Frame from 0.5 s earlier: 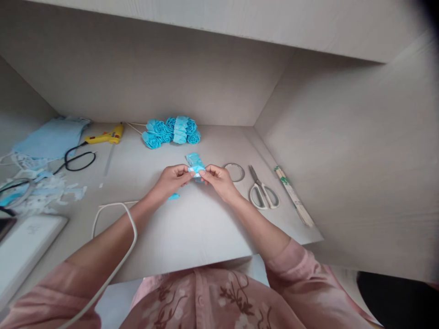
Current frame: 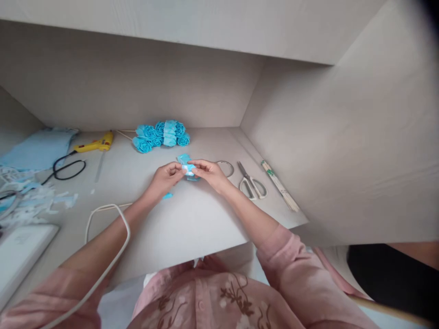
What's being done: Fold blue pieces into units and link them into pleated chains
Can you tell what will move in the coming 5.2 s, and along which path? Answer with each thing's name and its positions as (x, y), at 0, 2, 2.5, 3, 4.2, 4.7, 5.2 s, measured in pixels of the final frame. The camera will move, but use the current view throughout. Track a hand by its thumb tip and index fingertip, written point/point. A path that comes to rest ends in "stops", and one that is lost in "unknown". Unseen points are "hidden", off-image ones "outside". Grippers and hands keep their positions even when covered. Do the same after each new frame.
small folded blue piece: (189, 170) (202, 163) (198, 163) (203, 161) (189, 162) (193, 170) (192, 164)
right hand: (191, 169)/(187, 164) (210, 164)/(205, 162) (206, 164)/(202, 164) (209, 159)/(207, 159) (194, 158)/(192, 160) (192, 163)/(195, 171) (192, 164)/(196, 172)

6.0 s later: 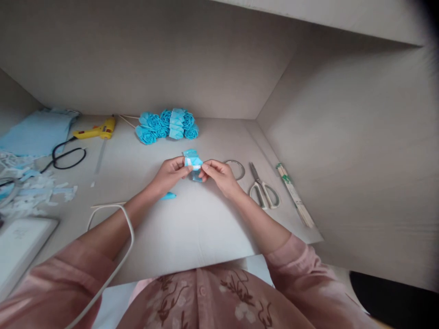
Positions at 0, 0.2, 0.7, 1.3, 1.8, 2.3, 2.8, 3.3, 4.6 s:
small folded blue piece: (194, 164) (194, 165) (198, 166) (201, 172) (201, 173) (203, 180) (195, 162) (198, 159) (199, 162)
left hand: (196, 167)/(190, 171) (196, 169)/(189, 172) (199, 171)/(192, 175) (202, 175)/(195, 178) (201, 177)/(194, 179) (202, 181)/(191, 183) (193, 166)/(188, 169) (186, 158)/(185, 161) (192, 171)/(194, 174)
right hand: (204, 163)/(201, 171) (201, 167)/(202, 173) (198, 169)/(201, 173) (200, 167)/(203, 172) (202, 164)/(205, 174) (200, 167)/(206, 179) (204, 162)/(203, 170) (204, 162)/(204, 168) (200, 171)/(197, 174)

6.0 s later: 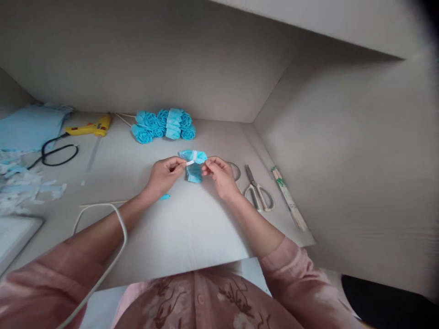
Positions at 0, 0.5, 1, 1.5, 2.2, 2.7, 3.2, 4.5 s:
small folded blue piece: (198, 157) (204, 151) (193, 161) (191, 162) (193, 163) (193, 164) (189, 165) (194, 169)
white tape backing strip: (190, 163) (76, 143) hidden hidden hidden hidden hidden hidden
white tape backing strip: (195, 155) (200, 150) (189, 159) (187, 162) (190, 165) (190, 166) (187, 168) (191, 171)
left hand: (185, 166)/(187, 167) (80, 141)/(85, 140) unknown
right hand: (205, 161)/(204, 165) (211, 159)/(210, 161) (202, 164)/(201, 167) (199, 166)/(198, 171) (196, 169)/(195, 172) (194, 170)/(195, 174) (193, 172)/(194, 176) (193, 175)/(196, 179)

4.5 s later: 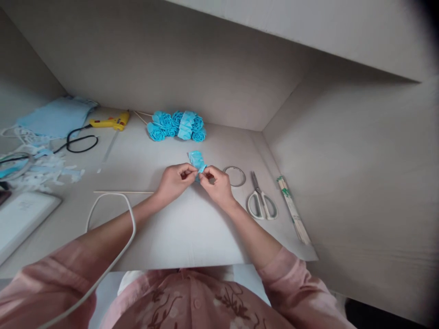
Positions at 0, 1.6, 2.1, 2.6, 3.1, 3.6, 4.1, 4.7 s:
small folded blue piece: (202, 169) (210, 158) (201, 164) (195, 164) (197, 178) (198, 176) (197, 178) (196, 180)
long pleated blue chain: (186, 125) (186, 125) (186, 125) (186, 125) (186, 125) (186, 125) (190, 124) (189, 98)
right hand: (201, 174)/(203, 179) (210, 165)/(211, 170) (201, 171)/(201, 174) (202, 172)/(198, 168) (201, 173)/(200, 173) (205, 171)/(203, 172) (202, 173)/(200, 175) (201, 173)/(200, 175)

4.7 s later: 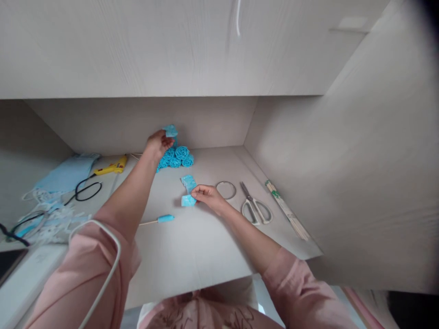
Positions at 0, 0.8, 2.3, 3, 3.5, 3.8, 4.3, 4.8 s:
small folded blue piece: (188, 201) (185, 205) (179, 206) (180, 205) (178, 207) (176, 211) (178, 206) (179, 206)
long pleated blue chain: (172, 136) (166, 176) (170, 188) stops
left hand: (167, 131)/(167, 132) (162, 189)/(163, 190) (172, 196)/(177, 196) (173, 197)/(179, 195) (175, 198)/(176, 199) (170, 196)/(173, 194) (174, 198)/(177, 196) (176, 200)/(178, 197)
right hand: (190, 194)/(192, 196) (188, 198)/(189, 200) (182, 200)/(182, 202) (183, 199)/(183, 200) (182, 201)/(182, 201) (180, 205)/(180, 207) (183, 201)/(182, 203) (184, 199)/(183, 201)

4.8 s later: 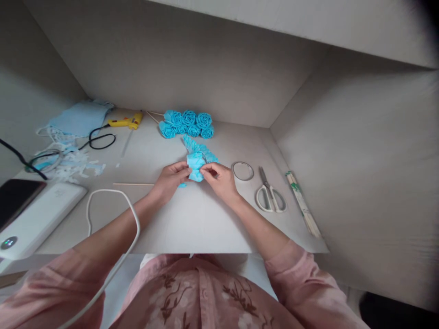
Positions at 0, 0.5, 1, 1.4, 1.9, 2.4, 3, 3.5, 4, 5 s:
long pleated blue chain: (194, 154) (195, 156) (197, 159) (198, 158) (197, 159) (198, 161) (198, 160) (199, 160) (197, 159) (202, 161)
right hand: (202, 170)/(200, 172) (199, 169)/(199, 172) (198, 173)/(200, 179) (199, 171)/(207, 179) (201, 169)/(206, 180) (198, 173)/(199, 177) (200, 170)/(204, 179) (198, 173)/(200, 178) (205, 167)/(200, 170) (200, 173)/(200, 174)

